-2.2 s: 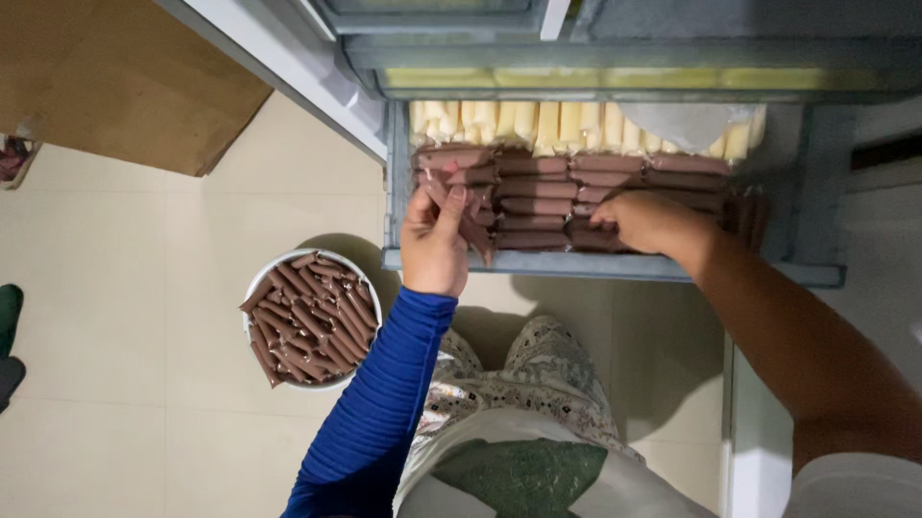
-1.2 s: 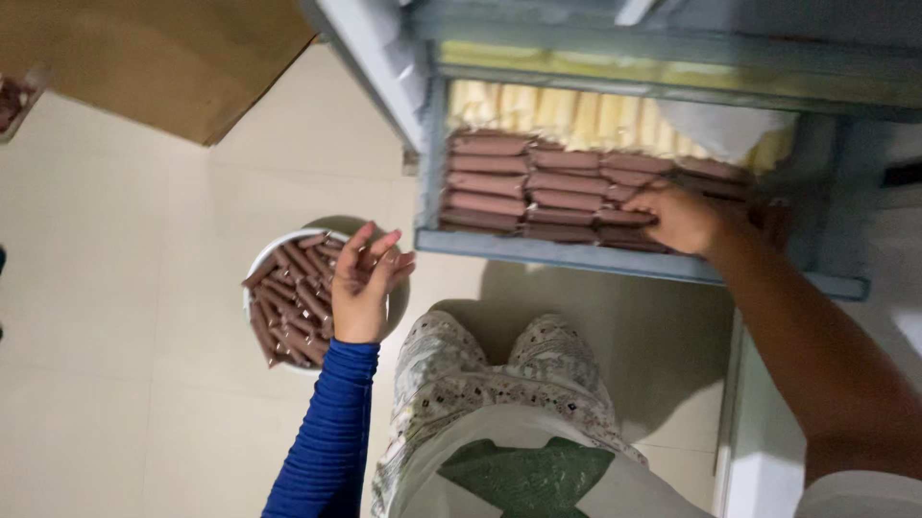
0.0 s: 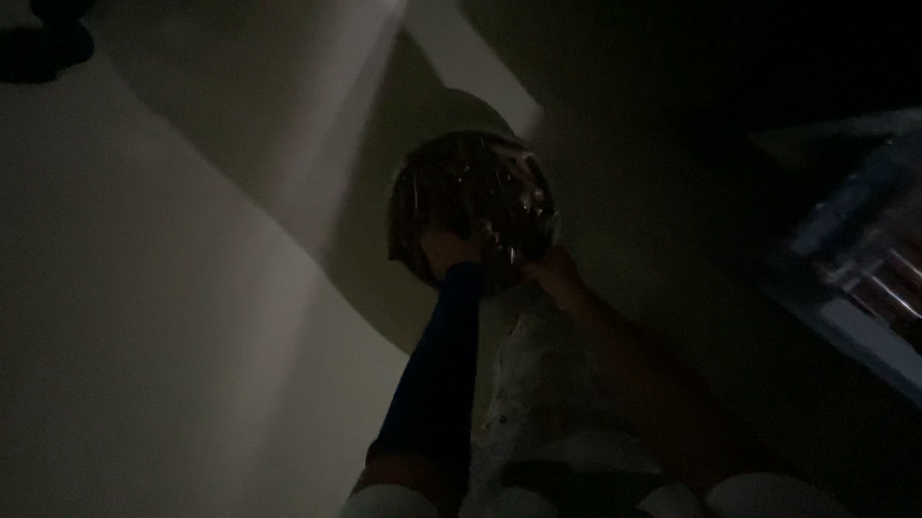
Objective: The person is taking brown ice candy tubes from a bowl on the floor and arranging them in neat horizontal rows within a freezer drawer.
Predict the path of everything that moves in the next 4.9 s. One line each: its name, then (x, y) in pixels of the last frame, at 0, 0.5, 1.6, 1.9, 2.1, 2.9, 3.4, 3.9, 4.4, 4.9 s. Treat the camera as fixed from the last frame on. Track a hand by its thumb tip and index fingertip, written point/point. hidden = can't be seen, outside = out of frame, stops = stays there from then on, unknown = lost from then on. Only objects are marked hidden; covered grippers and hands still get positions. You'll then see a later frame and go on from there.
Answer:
bunch of brown ice candy tubes: hidden hidden (555, 246) (656, 290) outside outside outside outside outside outside
bunch of brown ice candy tubes: hidden hidden (492, 249) (574, 283) (600, 310) (608, 337) (617, 337) (612, 335) (615, 339) (649, 369)
left hand: (482, 224)/(439, 219) (489, 223)/(435, 214) (506, 267)/(494, 233) (584, 318)/(598, 271) (601, 339)/(618, 288) (614, 364)/(617, 322) (623, 370)/(625, 333) (618, 370)/(614, 335) (619, 373)/(620, 333) (654, 406)/(667, 354)
right hand: (515, 266)/(521, 247) (501, 250)/(510, 236) (554, 267)/(566, 245) (627, 310)/(650, 264) (870, 375)/(846, 330) outside outside outside outside outside

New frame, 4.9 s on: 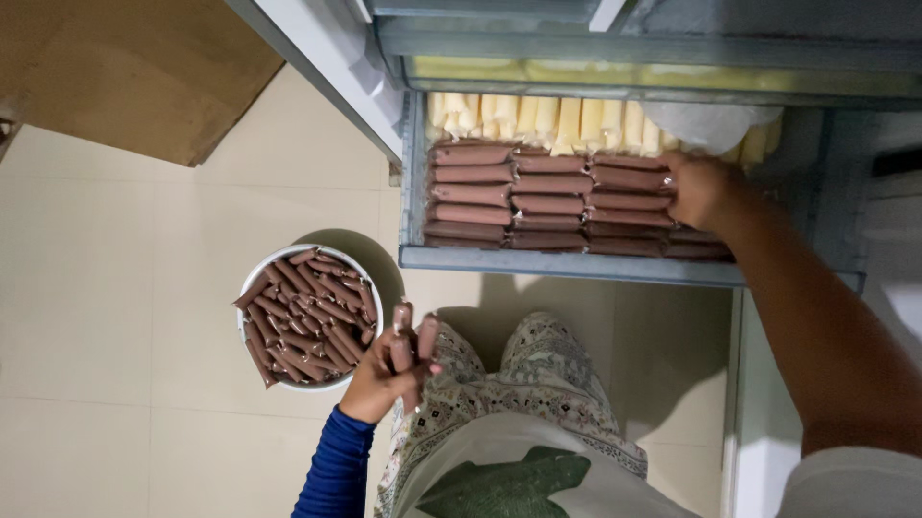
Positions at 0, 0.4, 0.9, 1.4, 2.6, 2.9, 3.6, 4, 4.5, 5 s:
bunch of brown ice candy tubes: (411, 350) (521, 302) (464, 305) (479, 265) (499, 172) (463, 140) hidden hidden hidden hidden
left hand: (425, 373)/(423, 330) (535, 341)/(531, 286) (484, 308)/(467, 287) (498, 281)/(491, 246) (518, 307)/(486, 234) (460, 347)/(441, 286) (347, 352)/(341, 359) (355, 336)/(310, 350) (353, 334)/(336, 348) (353, 333)/(344, 348)
right hand: (664, 211)/(660, 161) (534, 306)/(515, 263) (627, 175)/(624, 150) (527, 272)/(512, 242) (512, 201)/(504, 160) (489, 150)/(481, 131) unknown

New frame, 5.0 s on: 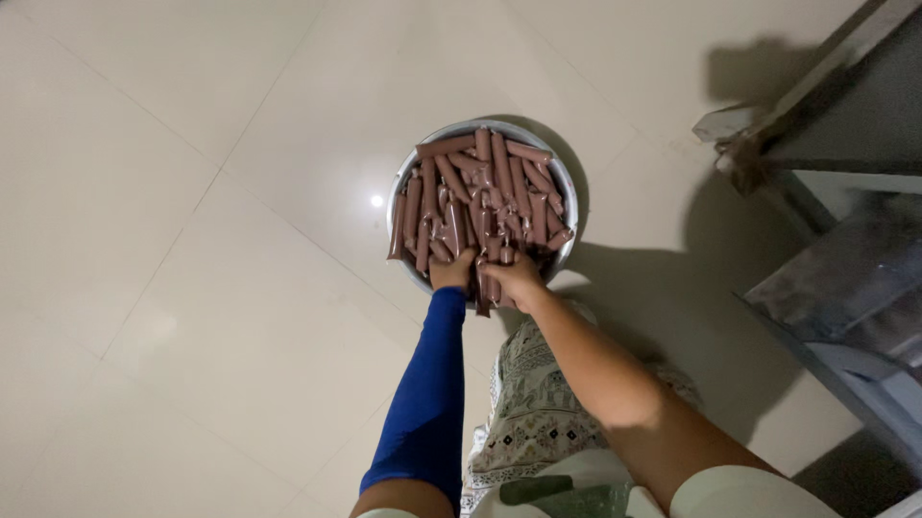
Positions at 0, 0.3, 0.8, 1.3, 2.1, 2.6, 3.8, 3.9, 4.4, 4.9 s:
bunch of brown ice candy tubes: (490, 282) (492, 285) (494, 283) (589, 332) outside outside outside outside outside outside
bunch of brown ice candy tubes: (452, 237) (455, 242) (467, 306) (494, 324) (549, 340) (555, 343) (571, 352) stops
left hand: (475, 247)/(444, 248) (475, 252)/(456, 252) (474, 286)/(470, 279) (510, 295)/(515, 292) (574, 315)/(563, 308) (582, 318)/(569, 315) (604, 331)/(585, 316) (603, 330)/(584, 319) (604, 337)/(584, 315) (596, 336)/(578, 320)
right hand: (482, 267)/(487, 263) (480, 272)/(485, 264) (482, 298)/(490, 287) (593, 391)/(602, 354) outside outside outside outside outside outside

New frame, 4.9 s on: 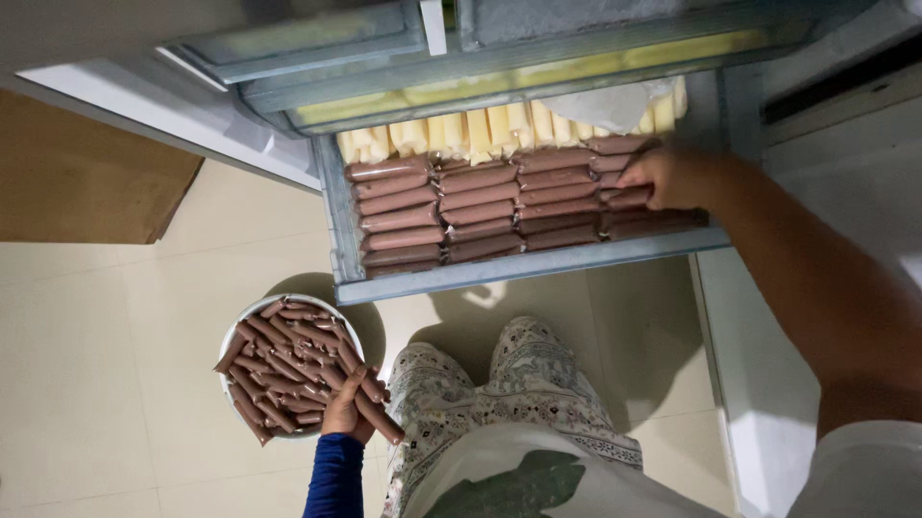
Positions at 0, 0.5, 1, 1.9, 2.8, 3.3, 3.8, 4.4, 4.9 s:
bunch of brown ice candy tubes: (366, 396) (370, 389) (412, 365) (405, 302) (469, 272) (428, 313) (459, 322) (456, 338) (476, 331)
brown ice candy tube: hidden hidden (527, 361) (619, 185) hidden hidden hidden hidden hidden
brown ice candy tube: hidden hidden hidden hidden (524, 223) (562, 171) (556, 177) hidden hidden
left hand: (361, 370)/(367, 365) (368, 366)/(362, 352) (419, 347)/(419, 325) (407, 296)/(402, 266) (486, 267)/(477, 235) (438, 309)/(437, 270) (478, 325)/(474, 298) (481, 331)/(479, 307) (479, 342)/(477, 302)
right hand: (651, 210)/(620, 181) (649, 239)/(622, 196) (532, 356)/(522, 310) (628, 188)/(627, 171) (545, 199)/(541, 188) (587, 193)/(582, 179) (583, 209)/(569, 176) (688, 162)/(699, 133) (667, 171)/(677, 147)

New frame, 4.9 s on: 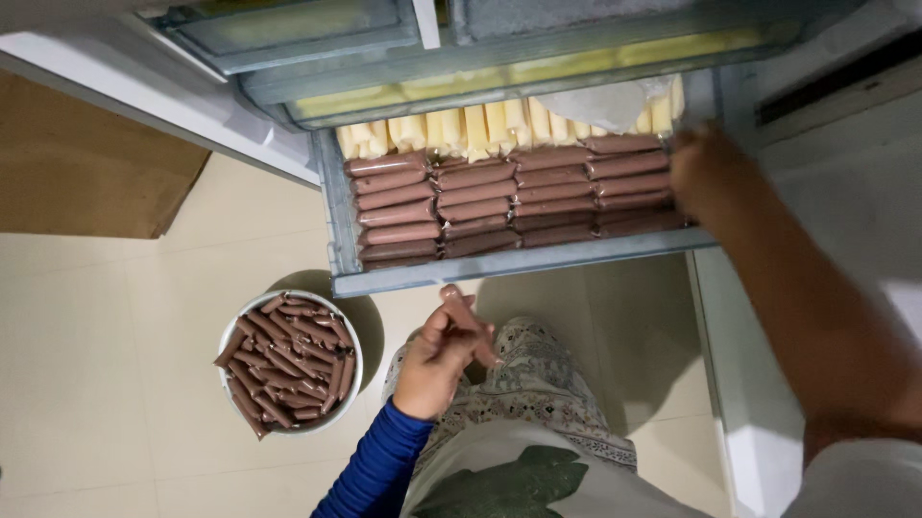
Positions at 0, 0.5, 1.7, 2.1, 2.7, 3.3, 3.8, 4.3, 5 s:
bunch of brown ice candy tubes: (470, 328) (628, 194) hidden hidden hidden hidden hidden hidden hidden
bunch of brown ice candy tubes: hidden hidden hidden hidden (274, 329) (276, 328) (256, 370) (428, 350) (408, 367)
brown ice candy tube: hidden hidden hidden hidden hidden hidden hidden (559, 253) (689, 136)
left hand: (472, 339)/(471, 299) (537, 330)/(513, 287) (322, 388)/(313, 387) (297, 344)/(285, 345) (302, 307)/(268, 319) (296, 316)/(266, 317) (280, 364)/(248, 350) (435, 345)/(438, 323) (411, 359)/(417, 336)
right hand: (661, 173)/(672, 150) (635, 200)/(633, 189) unknown

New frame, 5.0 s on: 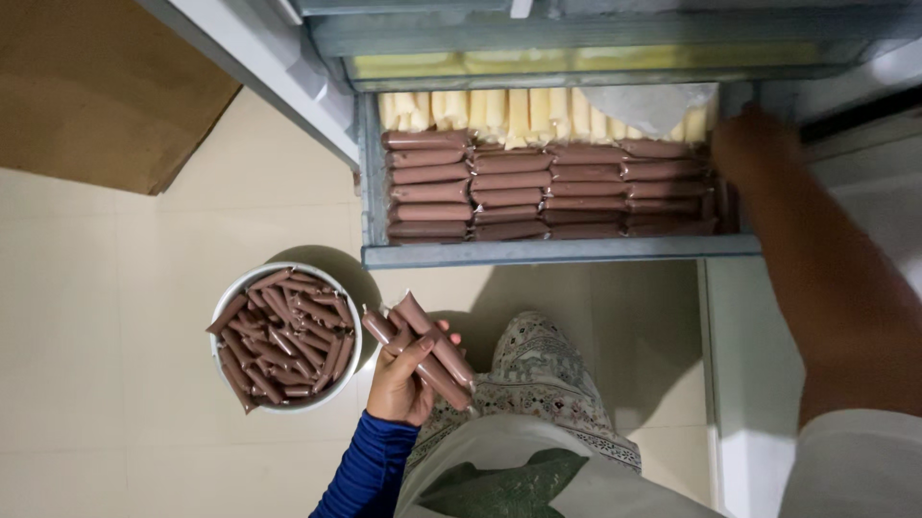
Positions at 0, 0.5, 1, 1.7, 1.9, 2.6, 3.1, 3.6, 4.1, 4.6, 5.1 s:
bunch of brown ice candy tubes: (422, 350) (453, 346) (527, 321) (477, 341) (476, 341) (517, 293) (470, 308) (500, 304) (553, 284) (527, 244) (662, 157)
brown ice candy tube: hidden hidden (573, 313) (717, 198) stops
brown ice candy tube: hidden hidden hidden hidden hidden (607, 263) (655, 204) hidden hidden hidden hidden
brown ice candy tube: hidden hidden hidden hidden hidden hidden hidden hidden (586, 260) (648, 199) (670, 199)
left hand: (427, 341)/(432, 319) (455, 341)/(462, 307) (544, 321)/(541, 284) (489, 326)/(491, 306) (490, 330)/(488, 306) (541, 287)/(534, 272) (498, 303)/(491, 288) (517, 313)/(521, 281) (580, 300)/(585, 269) (525, 256)/(529, 221) (653, 186)/(685, 155)
right hand: (723, 144)/(730, 138) (704, 148)/(711, 131) (569, 286)/(556, 257) (704, 199)/(718, 180) (705, 202)/(719, 154) (605, 261)/(608, 264) (664, 230)/(650, 209) (619, 243)/(608, 219) (594, 272)/(585, 259) (655, 212)/(649, 186) (761, 250)/(777, 215)

